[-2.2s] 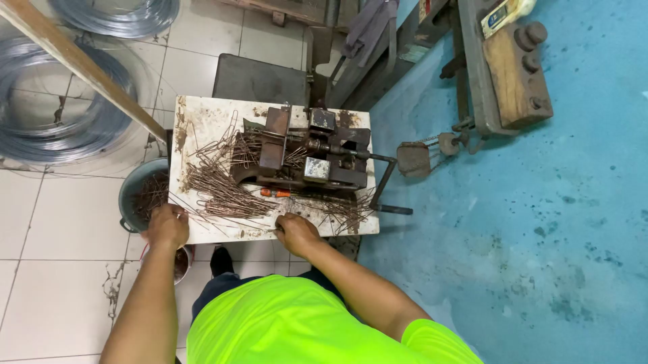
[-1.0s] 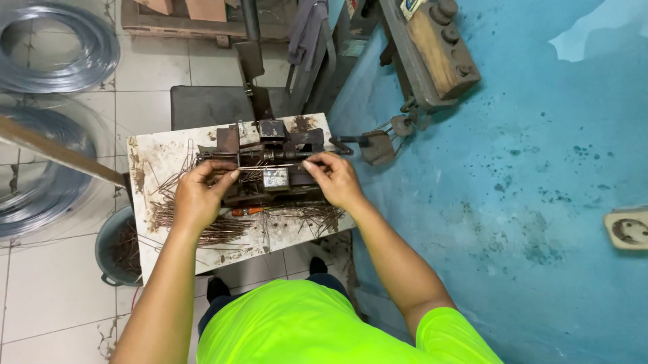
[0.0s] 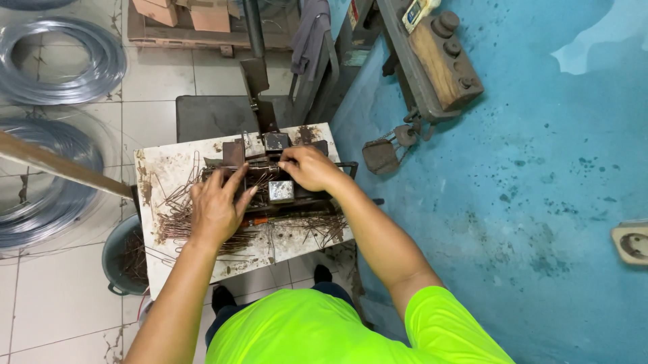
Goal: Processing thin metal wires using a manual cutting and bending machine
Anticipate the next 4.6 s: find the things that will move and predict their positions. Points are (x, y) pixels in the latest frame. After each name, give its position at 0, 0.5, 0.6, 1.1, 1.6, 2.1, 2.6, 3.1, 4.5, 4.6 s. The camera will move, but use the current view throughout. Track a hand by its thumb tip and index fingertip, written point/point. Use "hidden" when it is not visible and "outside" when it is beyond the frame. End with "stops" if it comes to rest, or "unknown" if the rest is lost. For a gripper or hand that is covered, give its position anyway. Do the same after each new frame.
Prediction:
black metal hand crank: (353, 174) (353, 174) (353, 174) (348, 164) (341, 180) (338, 176) (338, 178) (344, 183) (356, 171) (350, 141)
hinged metal lever with black handle: (257, 67) (257, 67) (257, 67) (257, 67) (257, 67) (257, 67) (257, 67) (260, 72) (289, 190) (289, 189)
left hand: (252, 191)/(245, 166) (257, 178)/(251, 171) (258, 181)/(249, 174) (250, 184)/(249, 168) (248, 187)/(246, 163) (249, 187)/(250, 154) (258, 97)/(243, 81) (279, 3)/outside (314, 219)/(303, 229) (316, 219)/(304, 229)
right hand: (286, 166)/(285, 167) (276, 181)/(277, 184) (262, 199)/(265, 201) (361, 180)/(364, 154) (338, 187)/(339, 187) (337, 192)/(338, 193) (336, 223)/(338, 188) (343, 231)/(341, 201) (384, 197)/(377, 187) (378, 133)/(376, 119)

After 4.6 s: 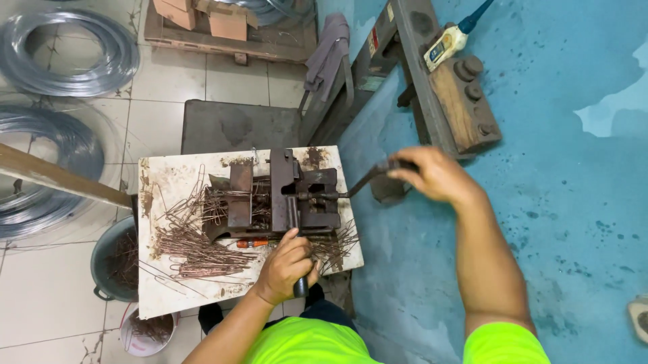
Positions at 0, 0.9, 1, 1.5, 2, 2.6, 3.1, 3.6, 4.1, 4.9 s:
black metal hand crank: (362, 181) (343, 169) (341, 188) (357, 168) (352, 230) (342, 177) (367, 243) (391, 258) (385, 256) (370, 241)
hinged metal lever with black handle: (293, 218) (292, 219) (291, 219) (293, 219) (292, 217) (291, 214) (293, 204) (286, 141) (277, 110) (270, 91)
left hand: (320, 260)/(307, 269) (317, 261)/(305, 270) (316, 261)/(303, 272) (318, 260)/(306, 270) (318, 258)/(305, 270) (320, 259)/(310, 264) (325, 253)/(311, 256) (324, 117)/(294, 121) (279, 109)/(265, 77) (252, 204)/(255, 205)
right hand: (392, 175)/(390, 160) (348, 148)/(351, 142) (338, 190)/(340, 192) (378, 153)/(386, 142) (360, 275)/(370, 268) (341, 168)/(340, 158) (343, 267)/(365, 272) (368, 258)/(389, 271) (360, 262)/(378, 271) (352, 260)/(363, 261)

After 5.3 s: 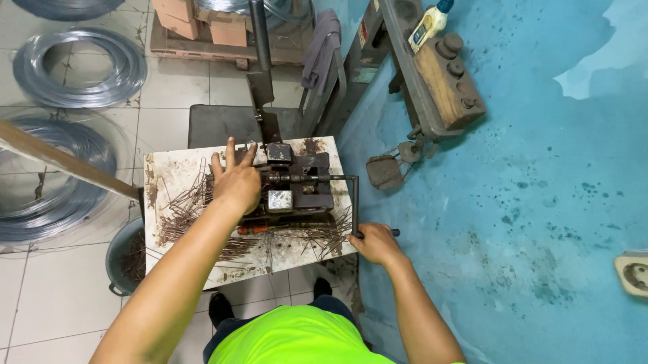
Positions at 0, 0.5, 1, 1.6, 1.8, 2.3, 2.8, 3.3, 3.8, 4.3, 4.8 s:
black metal hand crank: (355, 205) (323, 196) stops
thin copper wire piece: hidden hidden hidden hidden hidden hidden (296, 225) (273, 180) (262, 176) (267, 186) hidden
left hand: (248, 189)/(256, 192) (197, 214)/(194, 206) (202, 267)/(201, 255) (196, 257)/(190, 245) (198, 255)/(196, 247) (228, 254)/(227, 236) (269, 221)/(268, 218) (240, 183)/(236, 181) (249, 196)/(245, 176) (257, 189)/(252, 179) (251, 199)/(248, 184)
right hand: (348, 238)/(358, 238) (284, 252)/(281, 240) (238, 255)/(238, 246) (262, 245)/(261, 244) (284, 239)/(280, 238) (316, 238)/(317, 234) (323, 230)/(323, 227) (308, 181)/(308, 178) (282, 176)/(283, 173) (277, 192)/(277, 191) (355, 197)/(363, 178)

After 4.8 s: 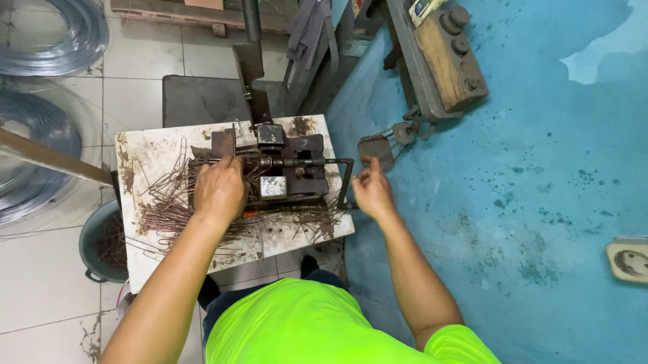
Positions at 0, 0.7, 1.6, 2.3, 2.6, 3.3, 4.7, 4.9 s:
black metal hand crank: (345, 184) (333, 164) (333, 178) (352, 189) (347, 131) (350, 137) (354, 156) (337, 132)
hinged metal lever with black handle: (251, 52) (251, 52) (258, 54) (280, 165) (283, 188) stops
left hand: (242, 184)/(239, 168) (243, 186)/(240, 147) outside (324, 198)/(297, 204) (316, 233)/(301, 234) (311, 227)/(301, 232) stops
right hand: (354, 182)/(362, 162) (330, 173)/(330, 145) (331, 217)/(334, 184) (373, 229)/(363, 208) (360, 104)/(368, 94) (377, 129)/(375, 113) (384, 167)/(378, 158) (342, 111)/(341, 101)

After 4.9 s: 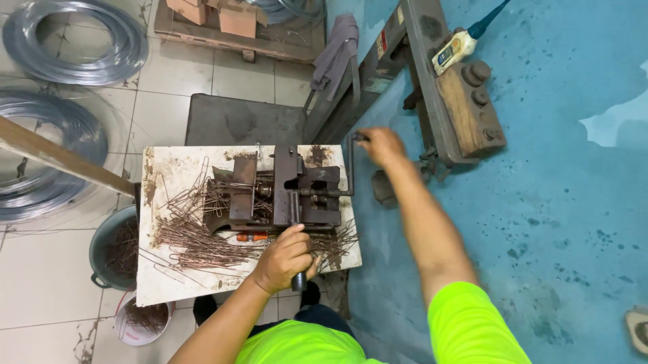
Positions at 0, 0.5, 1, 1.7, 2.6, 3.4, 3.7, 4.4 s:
black metal hand crank: (351, 166) (366, 220) (346, 166) (380, 232) (366, 223) (357, 203) stops
hinged metal lever with black handle: (294, 214) (294, 216) (293, 211) (296, 191) (279, 88) stops
left hand: (320, 258)/(308, 262) (321, 260)/(308, 263) (323, 259)/(311, 258) (335, 221)/(320, 226) (285, 114)/(288, 86) (195, 256)/(186, 241) (181, 240)/(169, 234) (166, 228)/(167, 220)
right hand: (359, 146)/(358, 137) (387, 259)/(383, 250) (351, 151)/(351, 141) (371, 259)/(387, 279) (355, 250)/(364, 250) (266, 282)/(265, 271) (252, 278)/(251, 267) (276, 276)/(276, 269)

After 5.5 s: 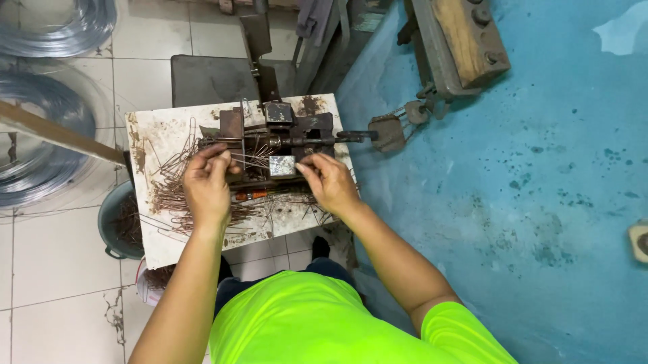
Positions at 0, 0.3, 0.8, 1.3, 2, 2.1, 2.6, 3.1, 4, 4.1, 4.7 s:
black metal hand crank: (352, 136) (352, 136) (352, 136) (352, 136) (346, 149) (343, 144) (343, 152) (341, 154) (363, 165) (370, 144) (344, 172)
hinged metal lever with black handle: (257, 28) (257, 28) (257, 28) (257, 28) (257, 28) (257, 28) (257, 28) (257, 28) (286, 152) (287, 159) (288, 166)
thin copper wire piece: (261, 159) (270, 139) (268, 140) hidden hidden hidden hidden hidden hidden hidden hidden
left hand: (226, 156)/(223, 145) (235, 151)/(230, 139) (262, 169)/(252, 141) (254, 165)/(248, 152) (251, 169)/(246, 147) (248, 169)/(249, 134) (250, 163)/(255, 123) (269, 9)/outside (328, 189)/(312, 195) (323, 198)/(307, 204) (318, 201)/(308, 204)
right hand: (300, 168)/(301, 167) (301, 136)/(303, 135) (284, 137)/(285, 138) (257, 195)/(258, 189) (345, 155)/(353, 158) (340, 156)/(337, 144) (341, 169)/(343, 160) (337, 192)/(342, 162) (386, 200)/(382, 191) (393, 158)/(388, 146) (354, 205)/(349, 198)

